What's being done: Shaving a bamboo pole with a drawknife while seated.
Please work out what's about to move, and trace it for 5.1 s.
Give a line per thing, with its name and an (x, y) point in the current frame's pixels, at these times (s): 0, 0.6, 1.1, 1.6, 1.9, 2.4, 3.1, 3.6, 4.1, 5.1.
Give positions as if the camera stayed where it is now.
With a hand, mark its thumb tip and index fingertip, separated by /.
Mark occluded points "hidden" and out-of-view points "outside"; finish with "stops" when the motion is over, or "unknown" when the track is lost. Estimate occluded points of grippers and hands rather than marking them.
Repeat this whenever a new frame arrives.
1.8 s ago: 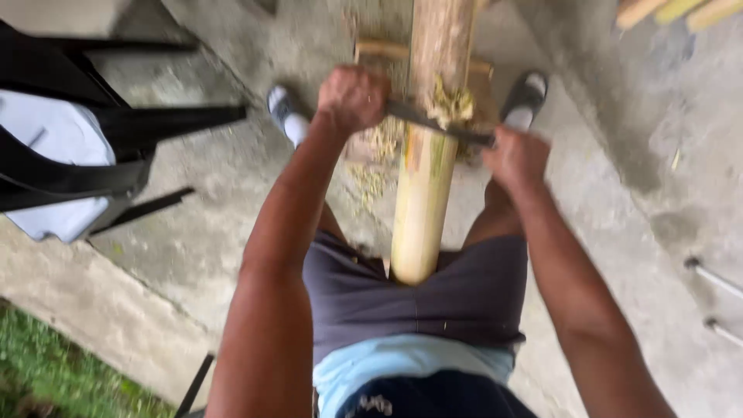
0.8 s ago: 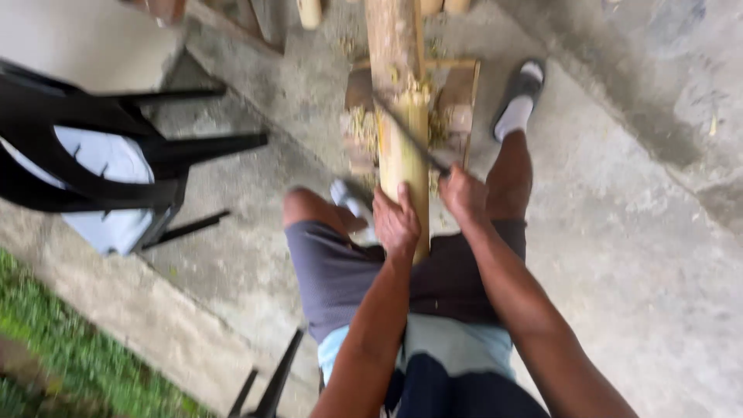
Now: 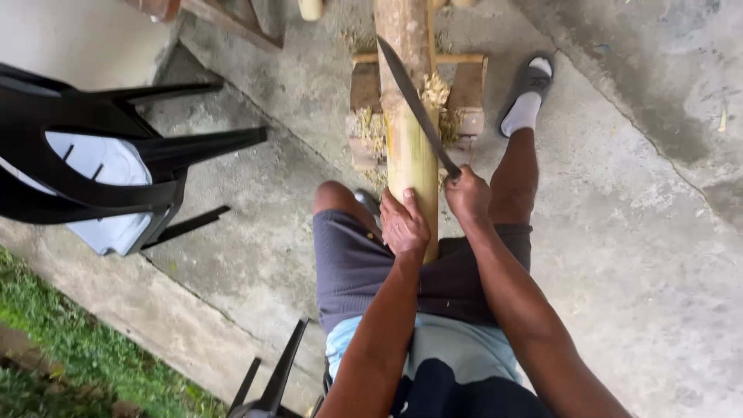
long dark machete: (420, 113) (430, 124) (426, 121) (433, 122) (401, 143) (415, 137) (428, 116) (422, 130) (397, 139) (436, 121)
right hand: (456, 175)/(462, 175) (453, 184)/(461, 184) (453, 180)/(460, 182) (456, 168)/(461, 175) (444, 182)/(450, 182) (440, 185)/(447, 184) (446, 175)/(450, 183) (442, 180)/(447, 187) (439, 184)/(441, 180) (446, 180)/(449, 187)

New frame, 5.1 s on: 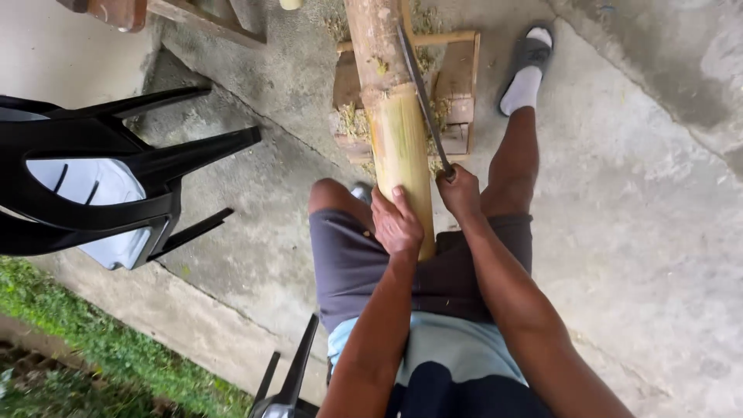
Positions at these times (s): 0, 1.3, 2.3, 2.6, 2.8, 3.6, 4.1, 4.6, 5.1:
long dark machete: (425, 104) (420, 127) (416, 131) (396, 103) (401, 102) (389, 146) (419, 98) (404, 98) (408, 104)
right hand: (442, 166)/(447, 172) (432, 179)/(440, 179) (463, 152)/(466, 151) (464, 143)/(471, 135) (466, 150)/(469, 145) (454, 166)/(456, 163) (448, 156)/(454, 142) (449, 162)/(455, 161) (441, 167)/(448, 168)

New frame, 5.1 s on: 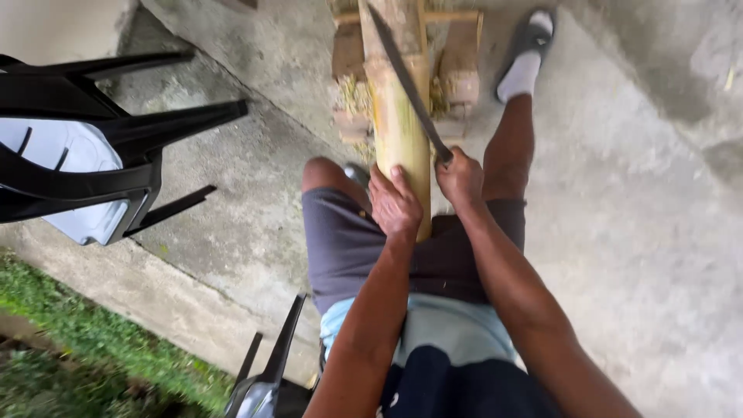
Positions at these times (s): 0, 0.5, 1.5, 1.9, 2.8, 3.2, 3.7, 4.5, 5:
long dark machete: (410, 88) (401, 102) (392, 109) (401, 106) (426, 86) (418, 98) (416, 80) (413, 91) (422, 118)
thick partly shaved bamboo pole: (398, 88) (395, 85) (395, 84) (392, 93) (402, 86) (406, 103) (402, 103) (409, 100) (407, 99)
left hand: (394, 167)/(372, 162) (394, 165)/(371, 160) (393, 169)/(372, 164) (392, 168)/(372, 164) (395, 166)/(374, 162) (386, 153)/(393, 157) (429, 196)/(370, 177) (442, 194)/(382, 184) (440, 195)/(382, 183)
right hand: (441, 154)/(447, 156) (440, 157)/(446, 158) (437, 164)/(444, 166) (441, 156)/(448, 161) (443, 160)/(451, 167) (435, 164)/(443, 175) (452, 148)/(467, 139) (475, 142)/(486, 131) (471, 160)/(480, 143)

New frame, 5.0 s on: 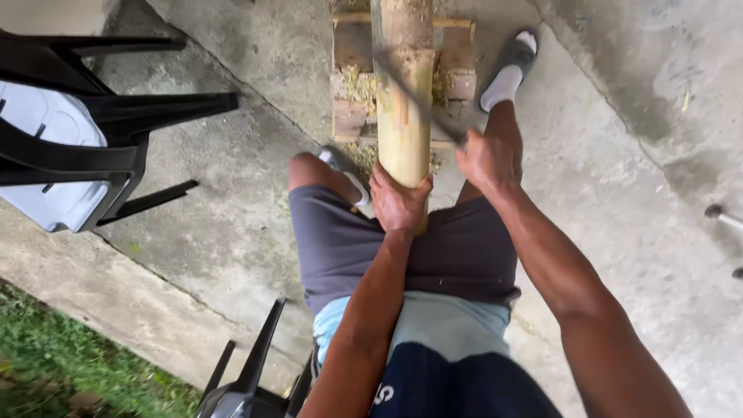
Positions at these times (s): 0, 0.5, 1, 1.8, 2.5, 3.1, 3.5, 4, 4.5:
long dark machete: (418, 102) (424, 70) (396, 132) (403, 99) (399, 119) (397, 138) (398, 94) (397, 70) (399, 133)
left hand: (429, 177)/(373, 159) (429, 171)/(372, 153) (431, 172)/(375, 154) (402, 182)/(375, 149) (354, 125)/(340, 118) (345, 145)/(339, 139) (343, 78)/(335, 85) (343, 49)/(331, 71) (350, 127)/(341, 131)
right hand: (459, 150)/(469, 135) (481, 102)/(486, 97) (472, 127)/(474, 123) (472, 131)/(487, 118) (464, 119)/(469, 110) (459, 135)/(462, 130) (458, 98)/(462, 87) (460, 76)/(468, 68) (463, 124)/(474, 128)

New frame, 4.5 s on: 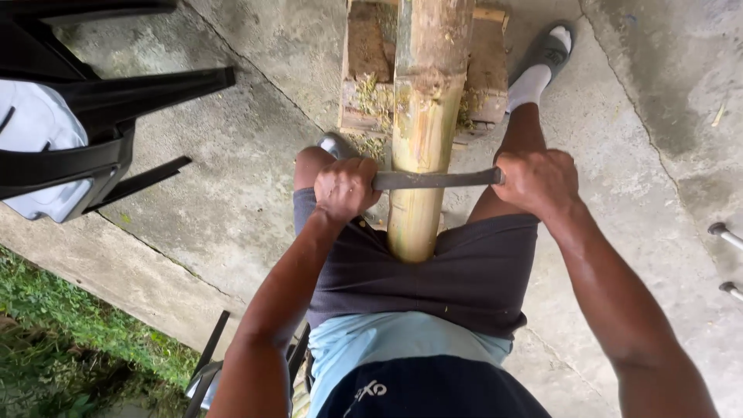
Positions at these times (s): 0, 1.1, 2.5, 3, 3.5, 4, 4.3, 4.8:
long dark machete: (430, 180) (430, 173) (437, 118) (442, 125) (438, 126) (429, 150) (447, 130) (442, 132)
thick partly shaved bamboo pole: (427, 109) (427, 109) (427, 109) (427, 109) (427, 109) (442, 119) (442, 119) (444, 125)
left hand: (378, 172)/(368, 177) (371, 169)/(366, 165) (377, 92)/(366, 106) (382, 106)/(369, 111) (377, 102)/(368, 100) (473, 252)/(463, 242) stops
right hand: (498, 174)/(509, 181) (499, 179)/(511, 175) (504, 129)/(514, 128) (509, 128)/(517, 122) (510, 141)/(514, 138) (481, 209)/(499, 201) (526, 179)/(543, 178) (524, 187)/(529, 181)

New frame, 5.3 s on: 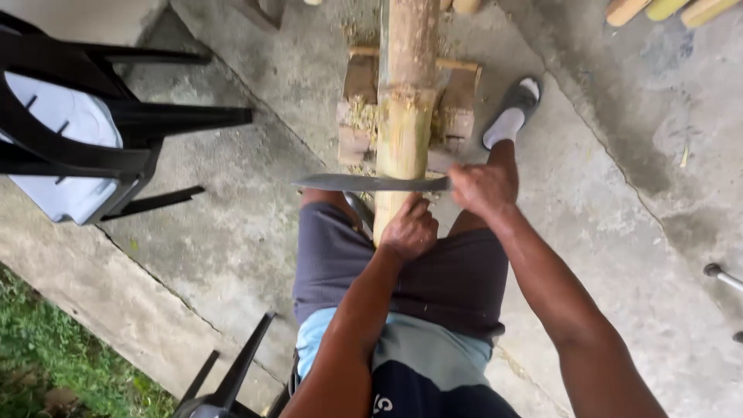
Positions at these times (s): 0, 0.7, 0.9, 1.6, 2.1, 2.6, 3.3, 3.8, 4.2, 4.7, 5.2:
long dark machete: (381, 183) (396, 106) (409, 105) (427, 112) (402, 100) (412, 110) (387, 155) (417, 111) (414, 94) (489, 36) (389, 79)
left hand: (434, 228)/(427, 223) (435, 228)/(429, 222) (435, 226)/(429, 219) (437, 226)/(430, 220) (437, 226)/(430, 220) (436, 225)/(430, 220) (436, 222)/(428, 218) (434, 221)/(428, 216) (435, 220)/(426, 219) (434, 212)/(425, 215) (432, 212)/(423, 214)
right hand: (454, 183)/(460, 170) (461, 153)/(472, 152) (464, 155)/(476, 153) (484, 166)/(489, 157) (468, 146)/(478, 141) (474, 160)/(483, 153) (462, 182)/(485, 175) (485, 159)/(500, 148) (450, 156)/(468, 152) (462, 99)/(463, 113) (434, 130)/(442, 136)

